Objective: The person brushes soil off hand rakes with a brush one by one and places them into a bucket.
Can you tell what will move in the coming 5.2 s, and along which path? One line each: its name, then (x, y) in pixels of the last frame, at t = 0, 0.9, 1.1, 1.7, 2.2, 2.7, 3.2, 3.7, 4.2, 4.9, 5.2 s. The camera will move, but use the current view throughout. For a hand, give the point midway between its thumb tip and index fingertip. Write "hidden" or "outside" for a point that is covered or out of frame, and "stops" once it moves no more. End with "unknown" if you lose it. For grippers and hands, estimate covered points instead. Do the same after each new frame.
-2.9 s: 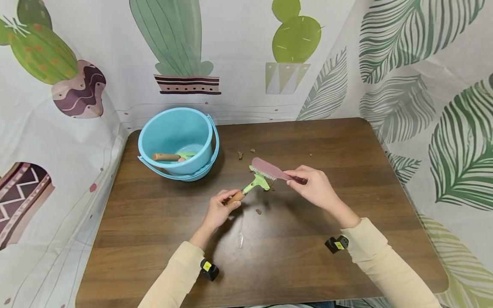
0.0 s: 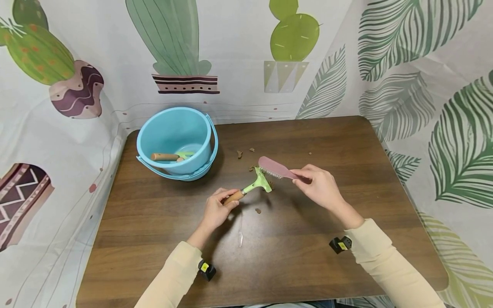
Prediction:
pink cleaning brush: (283, 171) (280, 174) (280, 175) (275, 181) (272, 180) (271, 183) (272, 183) (274, 182) (283, 175) (271, 179) (268, 179)
right hand: (294, 177) (292, 179) (291, 179) (287, 183) (282, 183) (280, 182) (282, 183) (283, 181) (293, 175) (280, 180) (278, 183)

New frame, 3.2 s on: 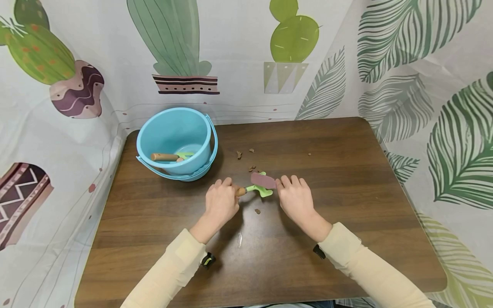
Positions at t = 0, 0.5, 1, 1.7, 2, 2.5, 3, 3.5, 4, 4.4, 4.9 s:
pink cleaning brush: (272, 183) (274, 182) (283, 176) (270, 179) (268, 180) (271, 180) (275, 178) (278, 173) (269, 179) (270, 179) (273, 181)
right hand: (282, 183) (283, 182) (293, 175) (280, 181) (278, 183) (280, 182) (285, 178) (288, 174) (279, 181) (280, 182) (282, 186)

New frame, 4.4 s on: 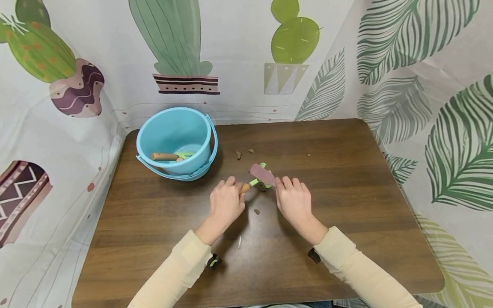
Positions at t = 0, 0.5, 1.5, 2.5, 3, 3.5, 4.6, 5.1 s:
green hand rake with wooden handle: (254, 182) (254, 181) (254, 180) (254, 179) (255, 178) (254, 176) (251, 179) (240, 169)
pink cleaning brush: (270, 179) (273, 181) (273, 175) (272, 180) (274, 181) (276, 173) (286, 166) (288, 165)
left hand: (243, 192) (243, 191) (244, 191) (243, 188) (243, 189) (243, 187) (240, 189) (227, 181)
right hand: (280, 182) (282, 187) (283, 178) (282, 185) (284, 187) (287, 179) (296, 170) (299, 171)

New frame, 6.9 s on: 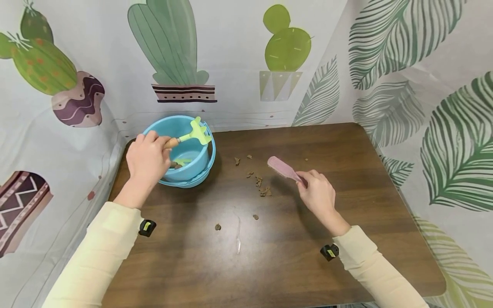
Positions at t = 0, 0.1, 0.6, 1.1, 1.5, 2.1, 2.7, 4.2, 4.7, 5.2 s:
green hand rake with wooden handle: (187, 137) (186, 136) (178, 137) (179, 141) (180, 143) (182, 149) (180, 159) (190, 159) stops
pink cleaning brush: (289, 173) (290, 172) (290, 172) (289, 174) (289, 175) (289, 176) (290, 177) (298, 172) (304, 171) (310, 171)
left hand: (168, 144) (166, 143) (158, 142) (163, 143) (166, 144) (175, 154) (174, 156) (176, 147) (177, 149) (182, 151)
right hand: (300, 178) (300, 177) (300, 178) (301, 179) (301, 180) (301, 182) (302, 182) (308, 180) (314, 179) (320, 180)

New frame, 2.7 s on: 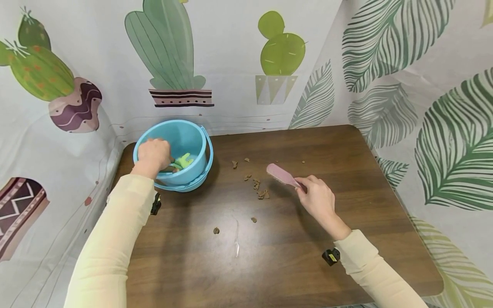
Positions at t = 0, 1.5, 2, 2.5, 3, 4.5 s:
green hand rake with wooden handle: (177, 163) (187, 162) stops
pink cleaning brush: (287, 179) (294, 174) (301, 173) (307, 173) (314, 172) (315, 179)
left hand: (171, 159) (173, 151) (175, 152) (180, 155) (180, 157) (183, 161)
right hand: (299, 184) (305, 181) (310, 180) (317, 181) (322, 183) (325, 187)

